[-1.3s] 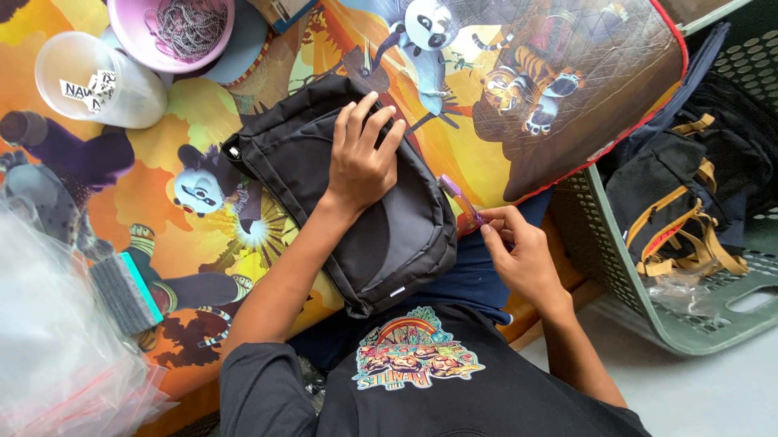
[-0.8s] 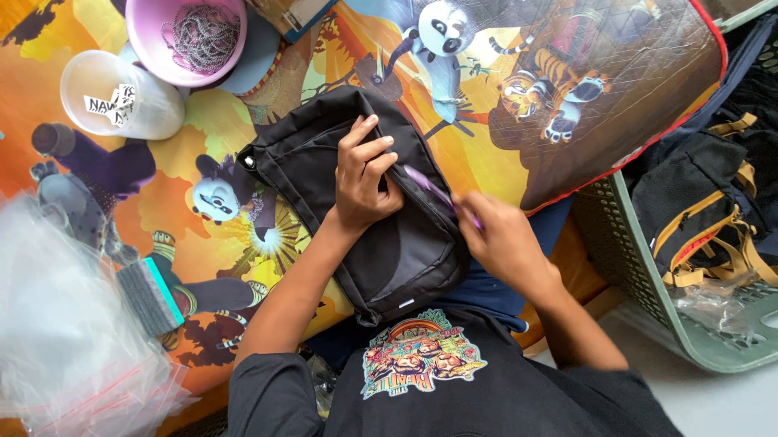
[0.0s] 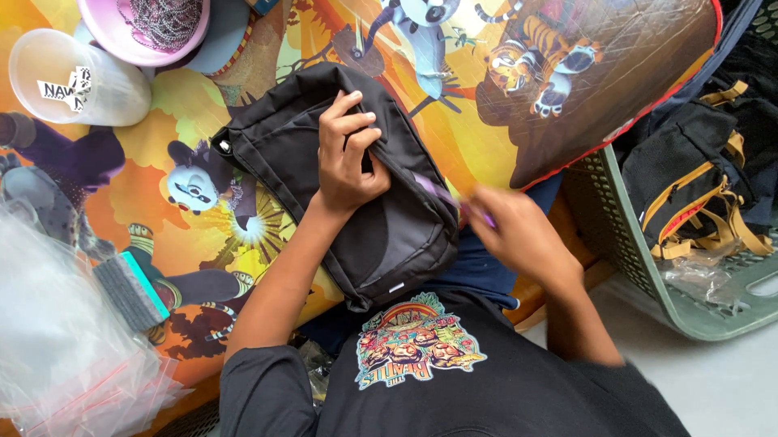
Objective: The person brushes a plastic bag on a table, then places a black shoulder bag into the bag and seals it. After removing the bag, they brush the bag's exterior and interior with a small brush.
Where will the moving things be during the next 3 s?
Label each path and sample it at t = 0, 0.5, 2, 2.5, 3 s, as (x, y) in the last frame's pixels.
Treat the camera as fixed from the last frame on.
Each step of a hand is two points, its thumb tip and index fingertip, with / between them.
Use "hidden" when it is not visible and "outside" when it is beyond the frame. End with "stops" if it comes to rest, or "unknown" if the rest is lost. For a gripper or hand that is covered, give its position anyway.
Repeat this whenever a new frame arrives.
small purple toothbrush: (455, 203) (475, 215) (470, 215) (499, 247) (379, 93)
black shoulder bag with grey panel: (355, 192) (362, 192) (355, 201) (348, 201) (350, 207)
right hand: (466, 212)/(473, 211) (483, 233)/(494, 238) (494, 216)/(487, 212) (522, 248)/(514, 248) (406, 114)/(407, 110)

